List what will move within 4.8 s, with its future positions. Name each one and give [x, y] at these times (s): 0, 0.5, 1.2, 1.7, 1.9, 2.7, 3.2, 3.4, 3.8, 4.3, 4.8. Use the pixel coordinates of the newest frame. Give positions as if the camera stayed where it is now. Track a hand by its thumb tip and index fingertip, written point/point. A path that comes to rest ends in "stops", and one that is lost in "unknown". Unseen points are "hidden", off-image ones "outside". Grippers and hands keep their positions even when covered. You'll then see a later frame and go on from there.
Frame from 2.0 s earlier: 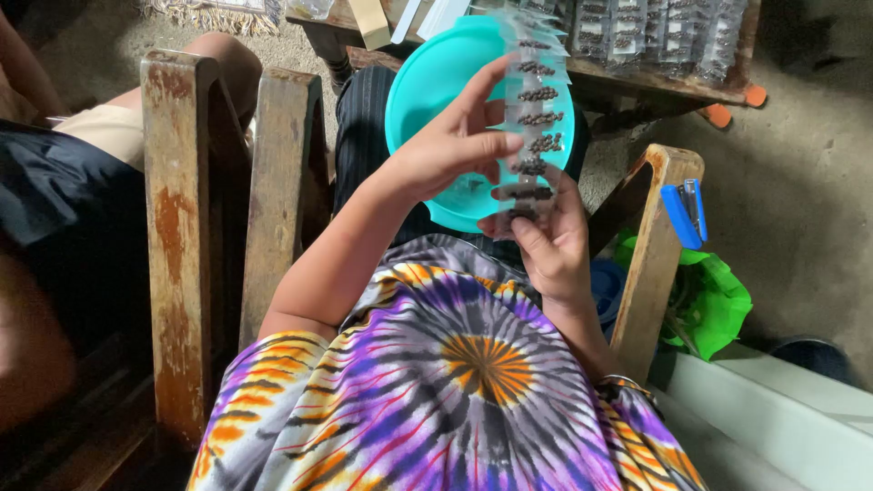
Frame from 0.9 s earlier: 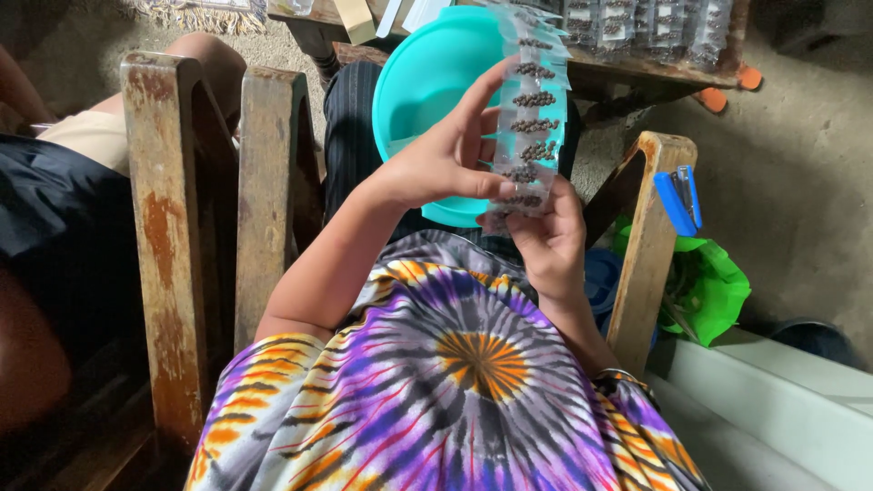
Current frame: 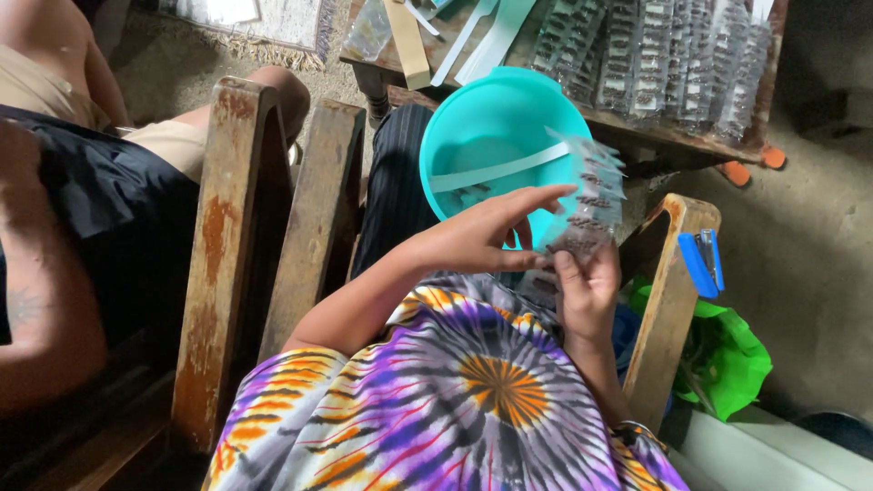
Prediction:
strip of peppercorn sachets on white card: [587, 211] [593, 234] [590, 233] [599, 226] [586, 225] [485, 191] [466, 185] [462, 194] [502, 198] [510, 204] [502, 183]
left hand: [539, 261]/[570, 189] [489, 381]/[482, 370] [514, 480]/outside [555, 349]/[604, 362] [515, 256]/[526, 209] [491, 190]/[487, 179] [460, 169]/[467, 161] [458, 180]/[464, 162] [490, 224]/[501, 179] [504, 241]/[511, 191] [501, 232]/[495, 160]
right hand: [563, 252]/[577, 234] [572, 255]/[589, 224] [561, 260]/[584, 225] [567, 259]/[594, 226] [552, 257]/[575, 224] [481, 260]/[494, 215] [462, 240]/[469, 206] [461, 245]/[470, 210] [492, 245]/[505, 212] [502, 252]/[517, 222] [499, 263]/[510, 234]

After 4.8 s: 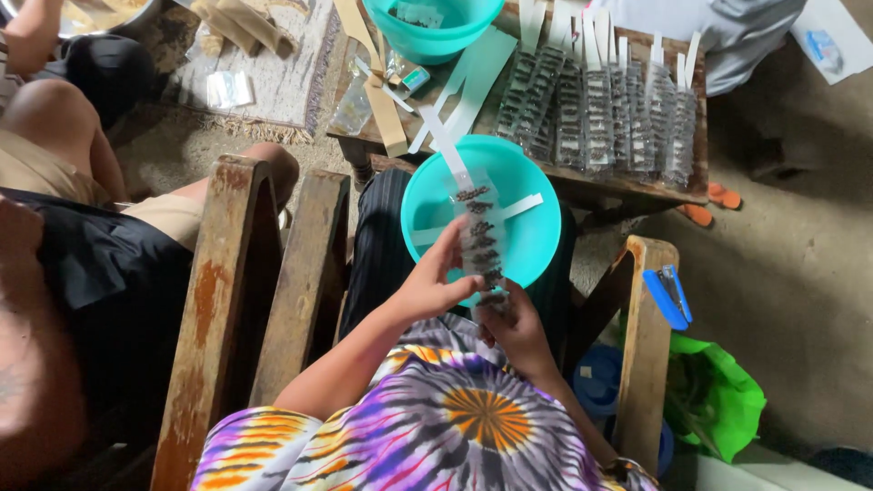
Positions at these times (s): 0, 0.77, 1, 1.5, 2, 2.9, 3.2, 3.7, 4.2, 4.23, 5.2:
strip of peppercorn sachets on white card: [480, 235] [480, 244] [467, 247] [478, 224] [471, 206] [667, 265] [798, 382] [528, 214] [526, 199] [528, 196] [514, 211]
left hand: [482, 279]/[471, 214] [475, 284]/[483, 233] [470, 285]/[463, 230] [472, 254]/[471, 202] [467, 232]/[460, 188] [555, 299]/[559, 245] [525, 313]/[541, 264] [523, 227]/[533, 180] [522, 200]/[532, 164] [522, 200]/[534, 164] [518, 266]/[511, 168]
right hand: [484, 311]/[492, 282] [477, 318]/[486, 282] [474, 316]/[481, 283] [470, 296]/[477, 269] [472, 277]/[474, 250] [664, 286]/[629, 273] [777, 400]/[805, 368] [577, 293]/[524, 239] [520, 307]/[536, 229] [520, 304]/[536, 227] [565, 278]/[595, 232]

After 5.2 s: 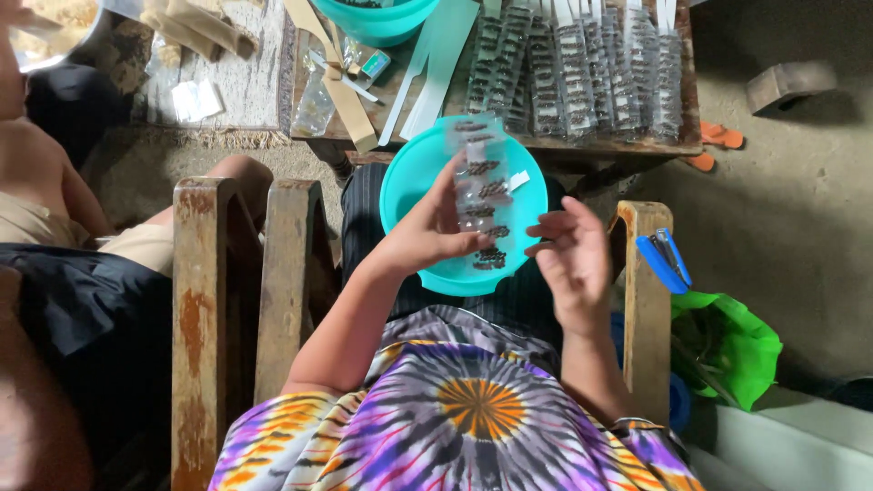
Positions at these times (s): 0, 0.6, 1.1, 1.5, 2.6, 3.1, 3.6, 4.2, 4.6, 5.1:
strip of peppercorn sachets on white card: [482, 191] [506, 243] [510, 294] [484, 272] [486, 176] [499, 167] [492, 194] [486, 211] [477, 244] [492, 254]
left hand: [492, 248]/[474, 147] [509, 306]/[514, 237] [509, 357]/[511, 300] [480, 295]/[493, 256] [446, 142]/[490, 131] [498, 173]/[505, 134] [490, 210]/[495, 172] [483, 246]/[487, 177] [474, 242]/[487, 213] [488, 254]/[501, 228]
right hand: [542, 254]/[569, 202] [491, 303]/[503, 296] [485, 359]/[481, 364] [472, 348]/[470, 340] [519, 278]/[496, 221] [508, 249]/[500, 209] [481, 235]/[482, 209] [489, 280]/[491, 251] [490, 283]/[502, 244] [490, 280]/[498, 247]

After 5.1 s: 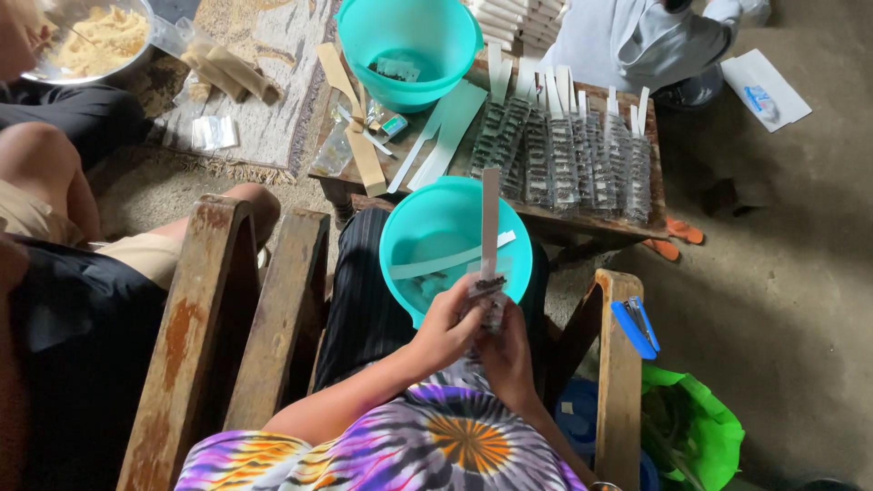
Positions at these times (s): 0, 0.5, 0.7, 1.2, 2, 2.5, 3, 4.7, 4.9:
strip of peppercorn sachets on white card: [486, 303] [461, 312] [456, 311] [469, 296] [520, 309] [489, 291] [507, 284] [476, 310] [501, 293]
left hand: [483, 301]/[497, 278] [460, 300]/[467, 273] [457, 307]/[449, 270] [479, 303]/[473, 261] [491, 423]/[539, 341] outside/[527, 482] [484, 391]/[472, 380] unknown
right hand: [480, 329]/[490, 299] [444, 361]/[438, 351] [443, 361]/[436, 347] [460, 321]/[458, 297] [499, 326]/[495, 312] [474, 331]/[485, 293] [480, 323]/[459, 311] [466, 366]/[465, 319] [480, 347]/[475, 318]

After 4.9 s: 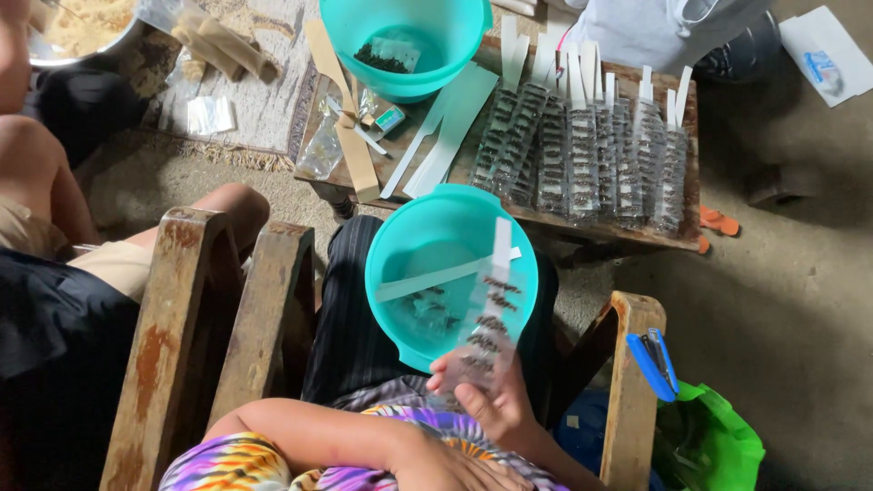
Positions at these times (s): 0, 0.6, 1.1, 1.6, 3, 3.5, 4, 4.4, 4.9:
strip of peppercorn sachets on white card: [490, 322] [516, 330] [474, 274] [472, 269] [479, 272] [487, 276] [497, 301] [496, 291] [488, 299]
right hand: [461, 386]/[460, 347] [500, 374]/[520, 319] [514, 357]/[513, 278] [463, 381]/[491, 297] [478, 370]/[502, 304] [480, 352]/[512, 302] [501, 359]/[509, 300] [496, 341]/[504, 329] [490, 366]/[514, 306]

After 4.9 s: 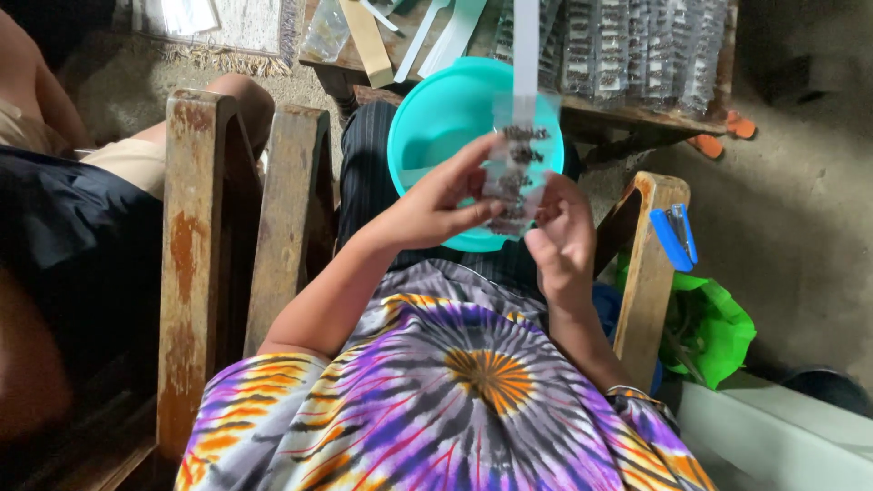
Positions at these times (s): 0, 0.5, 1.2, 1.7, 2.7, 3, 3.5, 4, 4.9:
strip of peppercorn sachets on white card: [518, 164] [613, 96] [581, 132] [587, 141] [530, 119] [505, 131] [512, 111] [510, 111] [509, 131]
small clear peppercorn sachet: hidden hidden hidden hidden [446, 160] [423, 142] [436, 138] [440, 149] [543, 121]
left hand: [505, 211]/[510, 131] [510, 98]/[527, 70] [453, 186]/[459, 190] [456, 181]/[462, 185] [452, 147]/[448, 151] [445, 140]/[444, 142] [457, 132]/[458, 135] [459, 144]/[464, 146] [520, 111]/[534, 60]
right hand: [523, 226]/[546, 168] [607, 118]/[641, 103] [597, 139]/[609, 135] [601, 146]/[618, 139] [544, 126]/[558, 94] [521, 127]/[525, 99] [536, 100]/[537, 80] [521, 105]/[520, 96] [518, 116]/[520, 123]

